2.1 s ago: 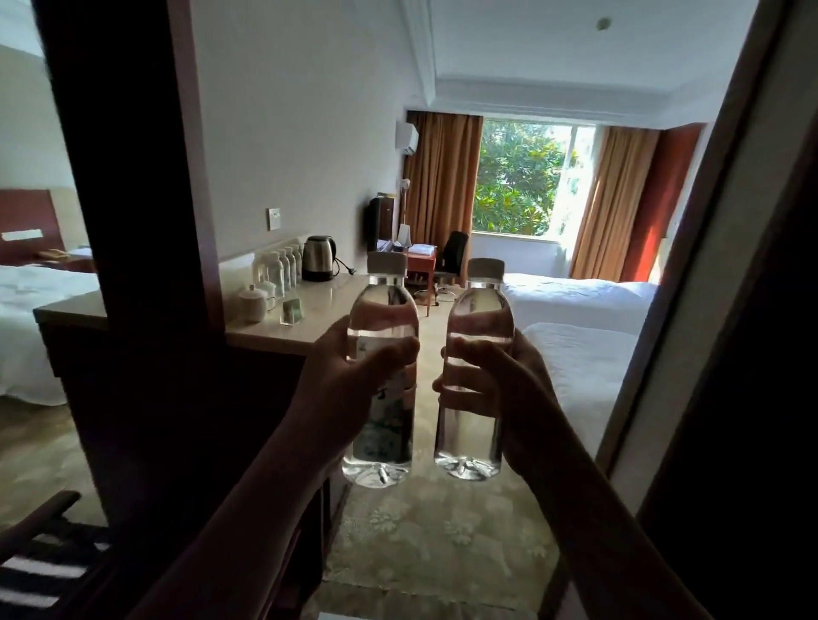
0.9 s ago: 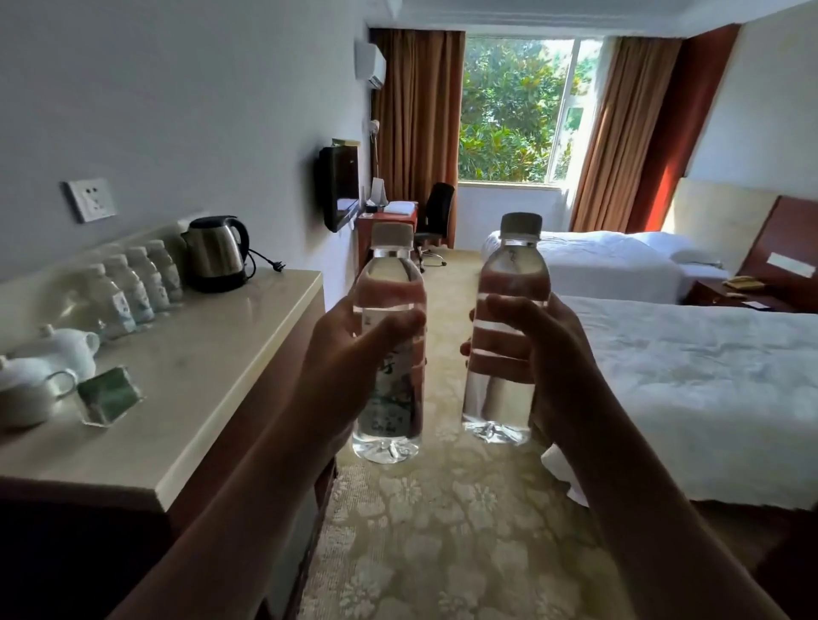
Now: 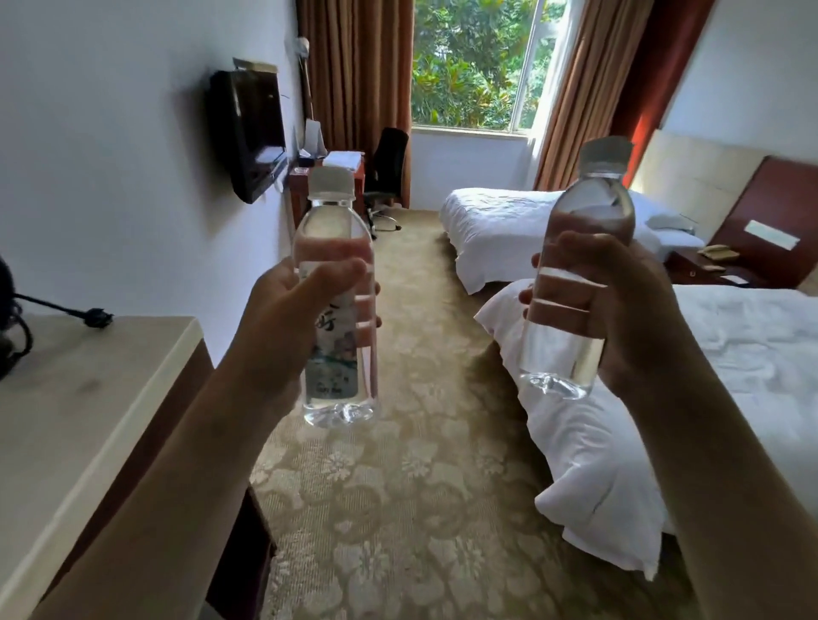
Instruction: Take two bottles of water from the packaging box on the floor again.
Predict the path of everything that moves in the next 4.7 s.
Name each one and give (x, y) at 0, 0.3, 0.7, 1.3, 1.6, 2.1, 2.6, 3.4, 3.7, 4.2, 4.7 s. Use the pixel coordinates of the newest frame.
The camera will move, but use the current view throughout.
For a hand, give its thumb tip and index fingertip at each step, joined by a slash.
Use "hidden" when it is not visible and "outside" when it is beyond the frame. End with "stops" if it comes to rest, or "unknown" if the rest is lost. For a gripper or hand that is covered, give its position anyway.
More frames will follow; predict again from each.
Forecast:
clear water bottle with white cap: (336, 304) (382, 218) (370, 171) (360, 129) (374, 129) (378, 113) (375, 101) (385, 97) (375, 99) (364, 96) (359, 94)
clear water bottle with white cap: (578, 274) (533, 189) (473, 141) (427, 112) (428, 112) (416, 100) (400, 91) (405, 88) (393, 88) (380, 86) (368, 88)
left hand: (357, 269)/(370, 258) (408, 184)/(403, 187) (383, 148)/(386, 148) (370, 113)/(368, 115) (384, 113)/(381, 117) (385, 102)/(385, 101) (380, 92)/(381, 91) (390, 91)/(387, 91) (380, 92)/(376, 93) (367, 91)/(364, 93) (358, 96)/(352, 97)
right hand: (557, 233)/(550, 220) (516, 174)/(515, 167) (468, 132)/(464, 129) (425, 107)/(426, 104) (426, 110)/(426, 107) (413, 99)/(414, 96) (400, 91)/(400, 89) (402, 93)/(401, 91) (392, 94)/(391, 92) (378, 94)/(376, 93) (359, 98)/(355, 97)

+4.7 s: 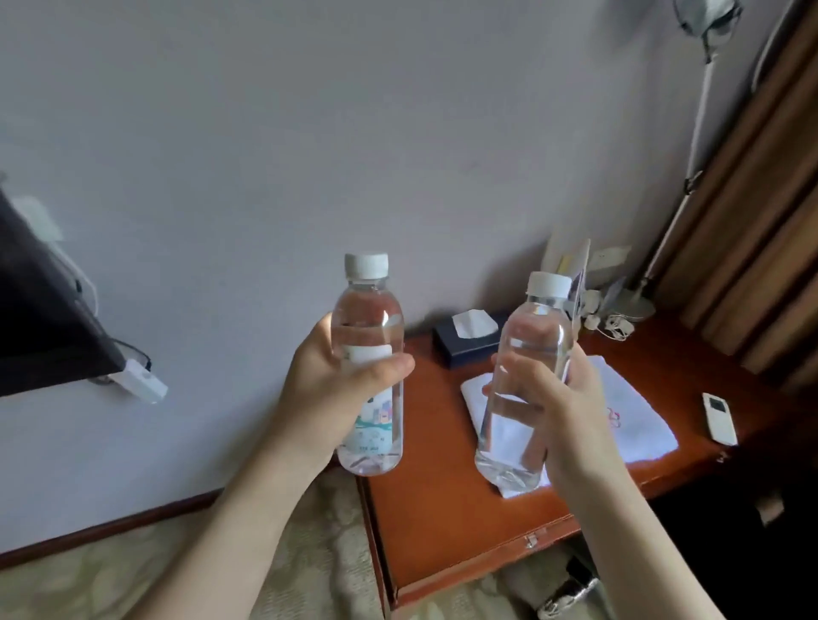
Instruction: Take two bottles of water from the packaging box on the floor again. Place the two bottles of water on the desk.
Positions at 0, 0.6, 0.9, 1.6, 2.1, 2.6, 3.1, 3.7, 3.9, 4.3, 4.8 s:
clear water bottle with white cap: (368, 371) (379, 383) (396, 399) (397, 445) (380, 389) (375, 373) (374, 371) (380, 378) (380, 378) (380, 378) hidden
clear water bottle with white cap: (525, 386) (433, 334) (439, 367) (431, 413) (407, 370) (397, 358) (395, 355) (401, 345) (401, 345) hidden hidden
left hand: (407, 368)/(390, 340) (404, 387)/(382, 373) (419, 409)/(394, 387) (415, 460)/(395, 433) (393, 409)/(376, 387) (388, 388)/(372, 377) (386, 387)/(368, 379) (360, 368)/(346, 360) (330, 339)/(322, 330) (64, 381)/(48, 370) unknown
right hand: (508, 363)/(507, 334) (421, 367)/(435, 346) (420, 400)/(437, 373) (430, 458)/(428, 427) (401, 407)/(408, 390) (395, 390)/(404, 379) (394, 387)/(404, 378) (410, 368)/(420, 349) (398, 329)/(399, 321) (242, 281)/(241, 274) unknown

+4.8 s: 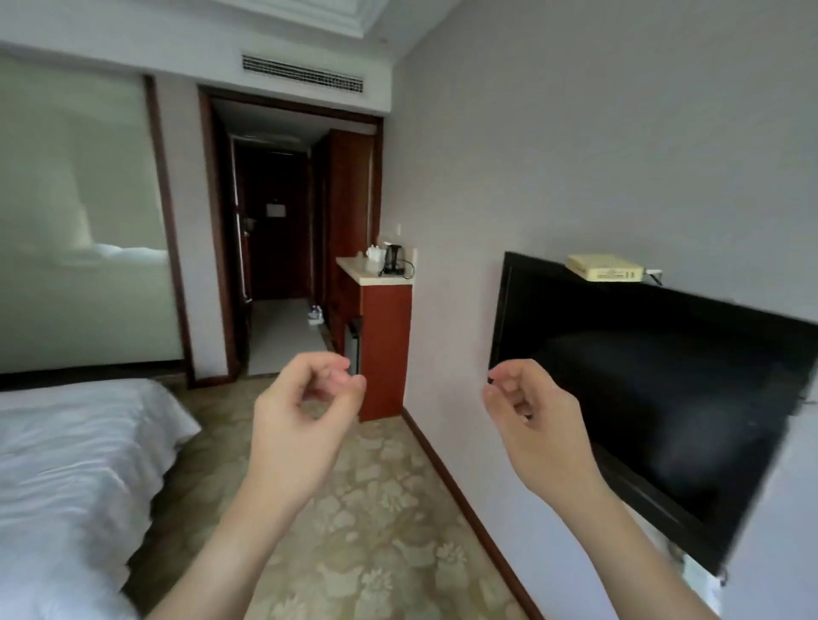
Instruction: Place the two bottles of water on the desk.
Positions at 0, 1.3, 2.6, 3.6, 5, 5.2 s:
left hand: (356, 378)/(350, 374) (244, 272)/(240, 269) (261, 232)/(261, 230) (266, 222)/(265, 221) (267, 217)/(266, 217) (269, 214)/(268, 214)
right hand: (482, 391)/(484, 382) (290, 273)/(292, 267) (285, 234)/(286, 231) (282, 226)/(283, 223) (278, 219)/(279, 217) (278, 217)/(280, 215)

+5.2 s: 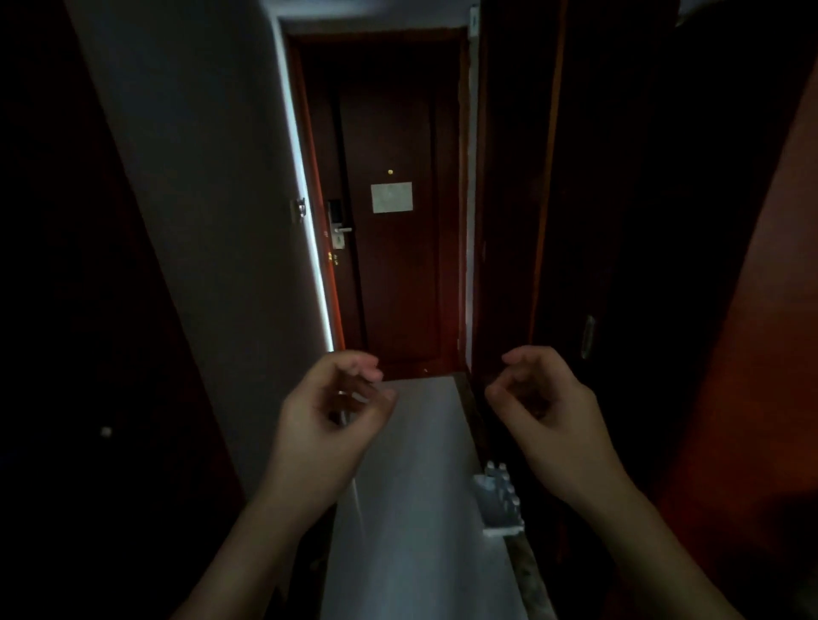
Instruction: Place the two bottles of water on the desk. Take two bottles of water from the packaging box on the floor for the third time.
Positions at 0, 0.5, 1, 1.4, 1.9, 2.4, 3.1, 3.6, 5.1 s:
clear water bottle with white cap: hidden (485, 478) (485, 478) (485, 478) (485, 478) (485, 478) (485, 477) (484, 476) (496, 245)
clear water bottle with white cap: hidden (510, 507) (510, 507) (510, 507) (510, 507) (510, 507) (512, 508) (511, 506) (509, 246)
left hand: (388, 395)/(381, 372) (370, 298)/(364, 291) (388, 271)/(390, 268) (447, 280)/(449, 277) (477, 302)/(479, 300) (482, 379)/(484, 373) (486, 476)/(486, 462) (486, 475)/(487, 467) (491, 229)/(498, 235)
right hand: (487, 390)/(498, 363) (420, 297)/(425, 285) (421, 274)/(426, 266) (472, 287)/(476, 280) (498, 317)/(503, 315) (493, 402)/(501, 396) (500, 495)/(518, 498) (498, 494)/(512, 497) (502, 235)/(513, 235)

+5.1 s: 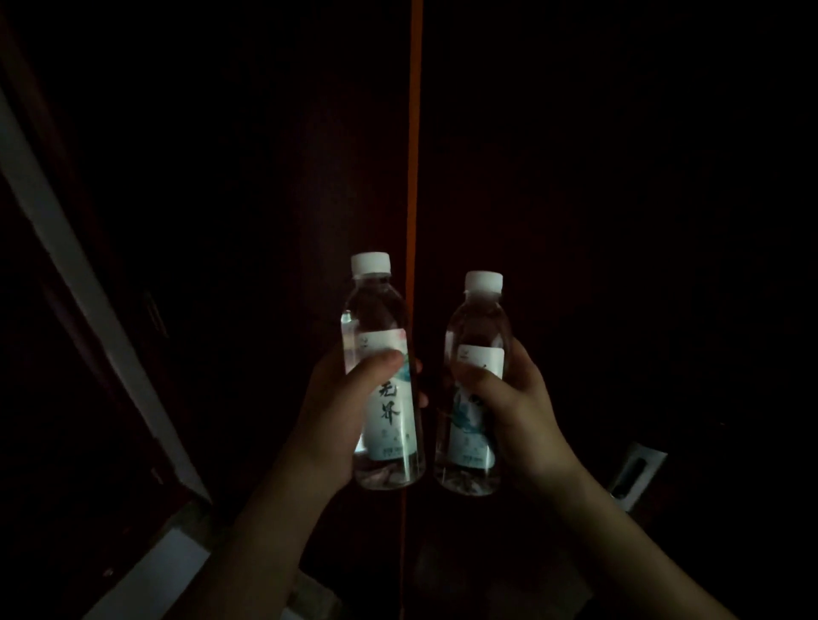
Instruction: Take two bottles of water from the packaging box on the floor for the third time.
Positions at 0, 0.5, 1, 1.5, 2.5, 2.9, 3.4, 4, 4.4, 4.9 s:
clear water bottle with white cap: (381, 376) (622, 392) hidden hidden hidden hidden hidden hidden hidden hidden
clear water bottle with white cap: (474, 387) outside hidden hidden hidden hidden hidden hidden hidden hidden
left hand: (400, 359)/(411, 359) (647, 340)/(672, 368) unknown
right hand: (454, 368)/(458, 339) outside unknown

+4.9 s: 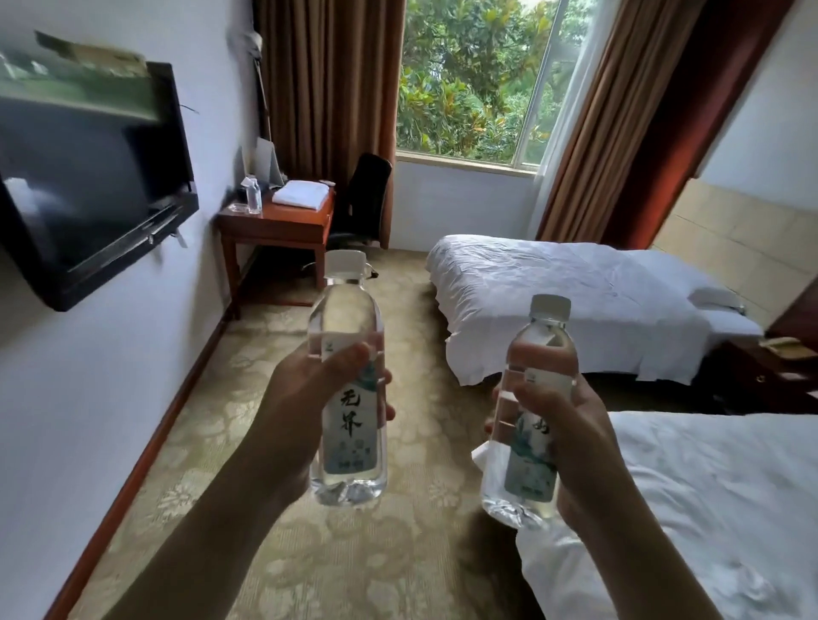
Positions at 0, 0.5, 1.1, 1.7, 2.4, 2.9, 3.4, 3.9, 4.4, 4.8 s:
clear water bottle with white cap: (348, 384) (381, 249) (395, 191) (469, 171) (556, 173) (616, 179) (708, 181) (760, 194) (817, 207) outside
clear water bottle with white cap: (530, 415) (487, 277) (463, 201) (508, 187) (581, 180) (637, 191) (740, 196) (793, 203) outside outside
left hand: (361, 350)/(383, 341) (392, 235)/(399, 237) (406, 187)/(403, 191) (474, 166)/(481, 174) (560, 167)/(568, 176) (621, 176)/(625, 182) (715, 177)/(722, 184) (767, 189)/(773, 197) outside outside
right hand: (518, 395)/(510, 368) (479, 260)/(479, 260) (458, 190)/(460, 194) (506, 179)/(514, 180) (580, 176)/(588, 173) (637, 182)/(648, 190) (740, 188)/(751, 191) (792, 196)/(805, 199) outside outside

